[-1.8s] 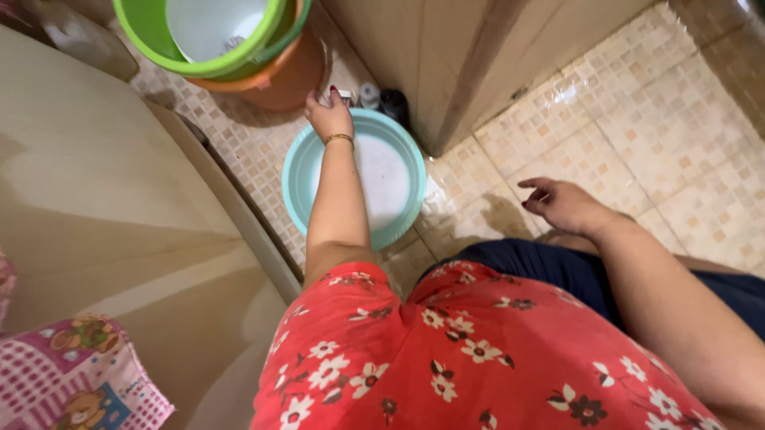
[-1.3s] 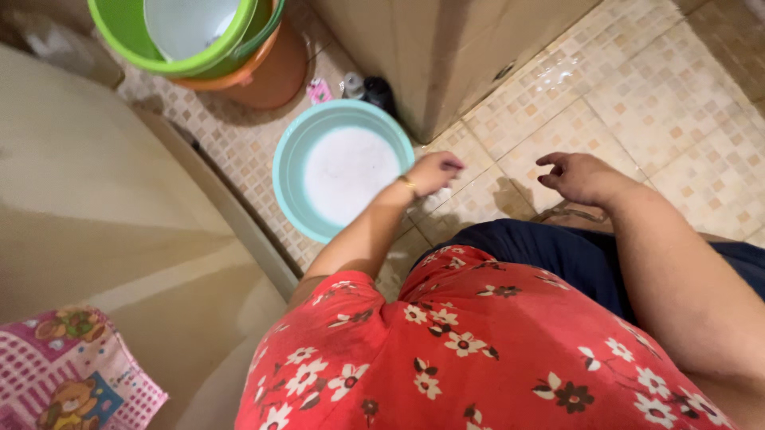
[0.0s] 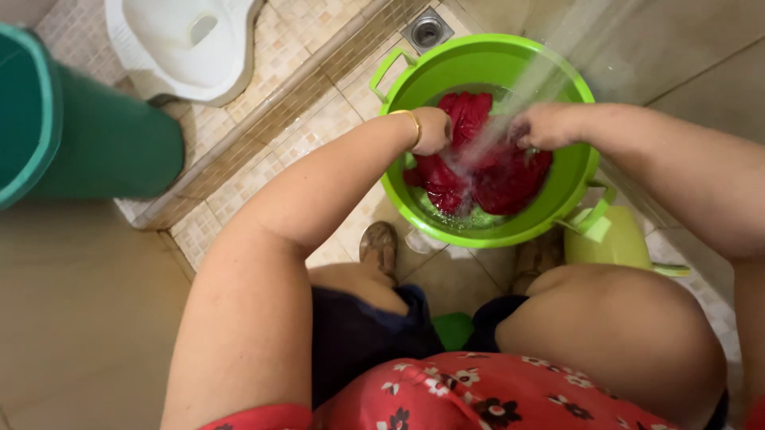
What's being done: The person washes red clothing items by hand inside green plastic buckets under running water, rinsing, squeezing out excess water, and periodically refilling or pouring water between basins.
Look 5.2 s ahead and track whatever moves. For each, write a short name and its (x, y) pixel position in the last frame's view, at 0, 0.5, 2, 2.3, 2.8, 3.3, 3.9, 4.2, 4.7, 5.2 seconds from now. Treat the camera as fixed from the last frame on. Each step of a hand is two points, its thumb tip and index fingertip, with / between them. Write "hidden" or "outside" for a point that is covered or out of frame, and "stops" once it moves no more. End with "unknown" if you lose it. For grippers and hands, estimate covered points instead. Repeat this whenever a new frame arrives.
dark red garment: (480, 161) (466, 151) (472, 145) (464, 150) (462, 145) (460, 142) (466, 146) (470, 142) (479, 142) (475, 138)
yellow-green plastic water dipper: (607, 242) (607, 242) (607, 242) (607, 242) (607, 242) (607, 242) (607, 242) (607, 242) (590, 232) (612, 222)
left hand: (440, 143)/(445, 143) (457, 169)/(453, 150) (436, 139)/(444, 130) (437, 157)/(451, 144) (405, 145)/(427, 137) (415, 172)/(432, 164) (423, 189)/(430, 187) (452, 176)/(460, 173) (476, 167)/(485, 164) (488, 167)/(498, 160)
right hand: (523, 145)/(512, 136) (491, 173)/(498, 151) (516, 156)/(515, 149) (490, 164)/(497, 152) (491, 169)/(484, 148) (482, 190)/(484, 166) (548, 157)/(548, 153) (648, 204)/(649, 206) (620, 257)/(623, 245) (623, 246)/(629, 249)

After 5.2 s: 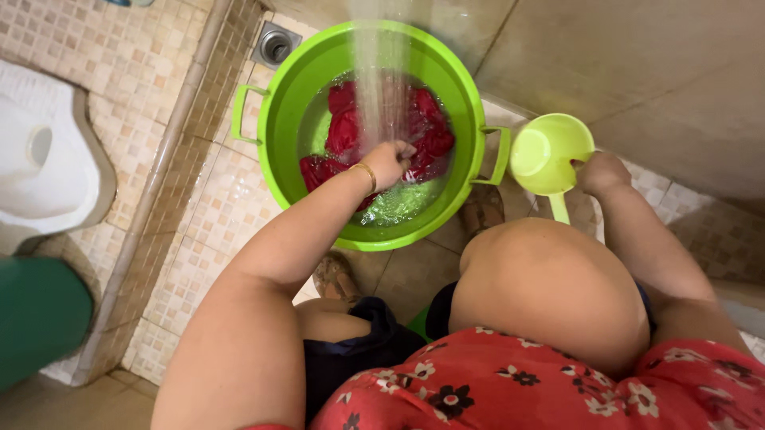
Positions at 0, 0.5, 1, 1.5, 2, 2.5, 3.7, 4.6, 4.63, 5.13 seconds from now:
dark red garment: (377, 143) (371, 144) (368, 142) (379, 151) (366, 160) (379, 156) (363, 160) (379, 165) (379, 165) (377, 188)
yellow-green plastic water dipper: (551, 155) (563, 160) (490, 191) stops
left hand: (407, 163)/(413, 150) (388, 172)/(394, 162) (380, 158)/(380, 158) (345, 210)/(365, 178) (307, 167)/(314, 158) (378, 208)/(373, 190) (330, 129)/(343, 126) (344, 166)/(344, 173) (344, 166)/(339, 175) (356, 162)/(371, 158)
right hand: (573, 166)/(581, 165) (586, 155)/(605, 155) (509, 135)/(516, 122) (432, 188)/(401, 162) (419, 176)/(411, 151) (411, 174)/(411, 165) (369, 204)/(360, 157) (391, 177)/(376, 167) (390, 174)/(379, 166) (345, 174)/(357, 173)

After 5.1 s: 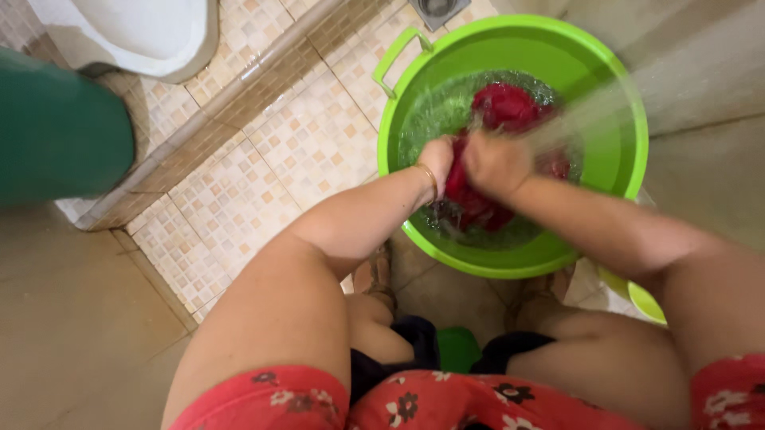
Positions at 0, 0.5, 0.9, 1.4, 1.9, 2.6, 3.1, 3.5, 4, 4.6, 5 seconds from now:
dark red garment: (469, 179) (451, 171) (498, 96) (465, 145) (475, 150) (584, 16) (467, 110) (409, 103) (412, 94) (496, 121) (464, 160)
left hand: (453, 141)/(469, 144) (451, 116)/(456, 109) outside (444, 119)/(442, 119) (468, 190)/(458, 109) (579, 70)/outside (450, 86)/(510, 41) (405, 97)/(412, 67) (401, 114)/(392, 81) (487, 118)/(470, 74) (476, 160)/(477, 130)
right hand: (460, 153)/(470, 158) (465, 162)/(470, 125) (479, 176)/(473, 112) (477, 165)/(492, 118) (491, 151)/(488, 124) outside (509, 70)/(445, 106) (435, 132)/(446, 89) (436, 117)/(464, 31) (492, 5)/outside (463, 58)/(450, 15)

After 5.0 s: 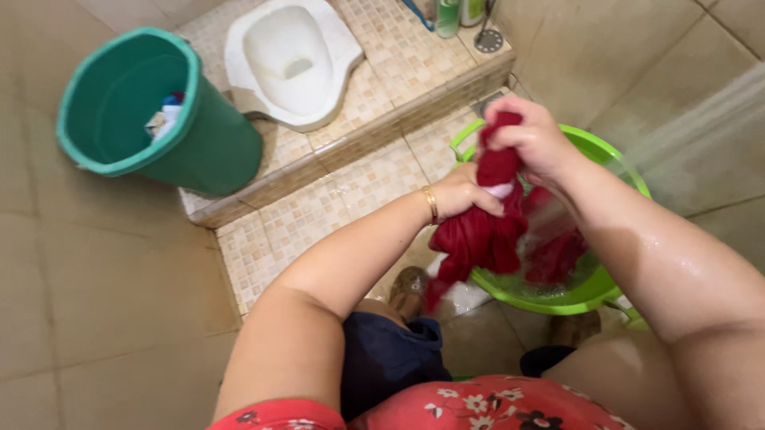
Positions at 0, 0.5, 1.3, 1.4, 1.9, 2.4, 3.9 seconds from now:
dark red garment: (488, 209) (481, 164) (481, 115) (476, 115) (470, 115) (454, 107) (481, 114)
left hand: (496, 213)/(499, 197) (477, 120)/(489, 112) (488, 129)/(487, 102) (496, 129)/(497, 104) (466, 98)/(479, 93) (472, 122)/(471, 101) (494, 133)/(502, 107)
right hand: (494, 143)/(489, 122) (535, 125)/(461, 133) (468, 133)/(502, 80) (471, 137)/(523, 73) (513, 141)/(475, 157) (483, 152)/(448, 150) (481, 165)/(459, 166)

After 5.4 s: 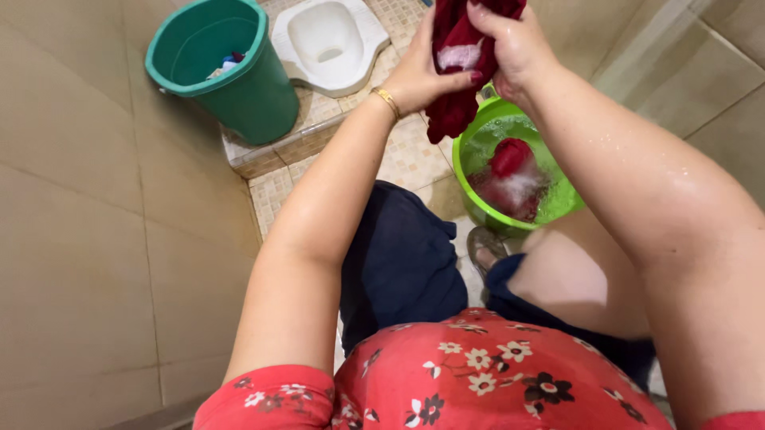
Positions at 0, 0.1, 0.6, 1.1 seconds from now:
dark red garment: (461, 57) (457, 66) (393, 64) (377, 73)
left hand: (472, 80)/(442, 2) (458, 64)/(435, 14) (373, 44)/(375, 12) (363, 68)/(362, 50)
right hand: (475, 3)/outside (463, 23)/(458, 10) (411, 55)/(396, 16) (390, 51)/(384, 53)

